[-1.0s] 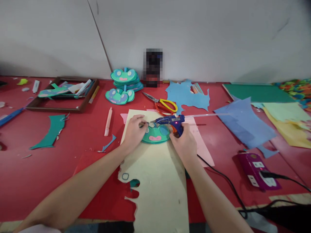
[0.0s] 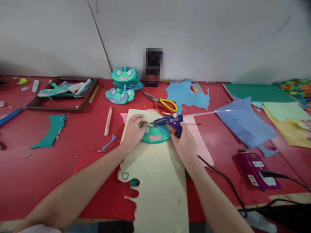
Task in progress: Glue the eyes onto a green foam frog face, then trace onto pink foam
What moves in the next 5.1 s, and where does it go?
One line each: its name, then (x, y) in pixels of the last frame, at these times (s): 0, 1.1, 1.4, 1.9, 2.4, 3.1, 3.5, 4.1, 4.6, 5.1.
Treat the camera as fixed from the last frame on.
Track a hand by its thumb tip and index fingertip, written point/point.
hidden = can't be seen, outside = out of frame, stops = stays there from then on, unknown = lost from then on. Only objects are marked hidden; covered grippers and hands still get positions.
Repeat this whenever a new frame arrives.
blue hot glue gun: (172, 122) (171, 123) (172, 122) (173, 123) (174, 122) (176, 122) (184, 119) (180, 119) (177, 120) (185, 118)
right hand: (173, 133)/(179, 126) (174, 132)/(179, 126) (174, 132)/(180, 125) (176, 133)/(181, 126) (177, 134)/(182, 127) (176, 133)/(183, 126) (175, 129)/(188, 127) (172, 130)/(185, 125) (170, 131)/(184, 125) (175, 128)/(188, 126)

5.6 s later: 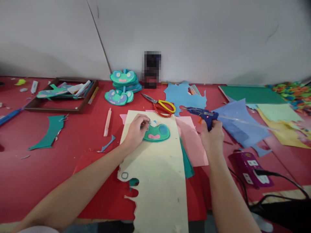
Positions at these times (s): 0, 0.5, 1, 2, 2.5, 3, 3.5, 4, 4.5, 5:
small white foam eye: (153, 124) (153, 123) (154, 124) (163, 131) (163, 130) (161, 132) (161, 132) (161, 132) (161, 133) (179, 125)
left hand: (148, 123)/(150, 122) (147, 122)/(149, 122) (149, 124)/(150, 122) (155, 134)/(159, 132) (156, 132)/(158, 130) (157, 130)/(157, 137) (159, 132)/(157, 137) (156, 134)/(156, 134) (157, 135)/(157, 134) (160, 137)/(154, 121)
right hand: (203, 122)/(209, 122) (202, 124)/(209, 122) (178, 129)/(176, 128) (171, 133)/(166, 128) (172, 133)/(168, 130) (172, 137)/(165, 131) (171, 136)/(162, 131) (170, 131)/(168, 129) (166, 133)/(166, 133) (182, 125)/(181, 125)

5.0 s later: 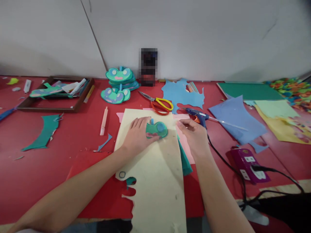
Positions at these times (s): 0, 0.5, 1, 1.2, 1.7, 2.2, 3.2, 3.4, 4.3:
small white foam eye: (176, 123) (171, 125) (165, 128) (164, 130) (166, 125) (165, 126) (165, 126) (165, 126) (168, 126)
left hand: (158, 135)/(151, 119) (155, 131)/(151, 115) (150, 126)/(149, 111) (149, 123)/(148, 110) (151, 124)/(152, 116) (150, 123)/(152, 117) (150, 123)/(152, 117) (151, 123)/(153, 117) (152, 123)/(153, 119)
right hand: (179, 123)/(178, 123) (173, 125)/(171, 126) (168, 128)/(168, 127) (167, 129)/(166, 128) (169, 125)/(168, 124) (167, 126)/(168, 126) (167, 126)/(169, 128) (167, 126)/(170, 127) (166, 126)/(169, 131)

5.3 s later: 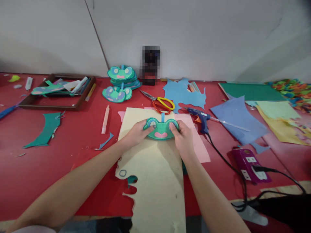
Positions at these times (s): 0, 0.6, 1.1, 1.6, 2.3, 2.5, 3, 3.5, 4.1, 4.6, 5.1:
left hand: (156, 126)/(155, 127) (157, 125)/(153, 130) (157, 126)/(153, 131) (156, 123)/(153, 128) (154, 123)/(150, 130) (155, 123)/(151, 129) (152, 120)/(151, 127) (155, 122)/(152, 124) (156, 123)/(152, 127) (155, 125)/(154, 129) (155, 127)/(154, 131)
right hand: (172, 124)/(175, 131) (173, 124)/(172, 129) (173, 124)/(172, 129) (172, 124)/(172, 130) (171, 125)/(173, 132) (169, 125)/(172, 131) (173, 123)/(176, 132) (167, 125)/(170, 128) (170, 125)/(173, 131) (172, 125)/(169, 132) (169, 125)/(170, 138)

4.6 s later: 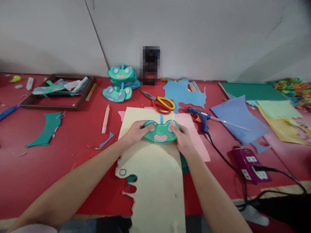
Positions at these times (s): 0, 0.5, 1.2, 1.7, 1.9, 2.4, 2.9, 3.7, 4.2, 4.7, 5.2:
right hand: (172, 125)/(169, 131) (169, 125)/(170, 137) (168, 126)/(168, 137) (168, 125)/(167, 137) (168, 126)/(167, 137) (166, 127)/(168, 138) (167, 126)/(166, 136) (170, 126)/(169, 135) (167, 127)/(167, 139) (170, 125)/(172, 136) (168, 127)/(172, 136)

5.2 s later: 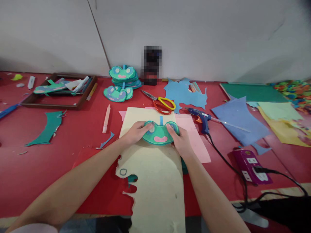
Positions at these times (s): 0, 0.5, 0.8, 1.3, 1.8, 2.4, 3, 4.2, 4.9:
right hand: (169, 127)/(172, 137) (172, 125)/(173, 136) (195, 121)/(200, 122) (202, 127)/(211, 131) (200, 123)/(200, 123) (169, 127)/(169, 132) (169, 127)/(168, 134) (169, 127)/(171, 135) (169, 127)/(172, 136)

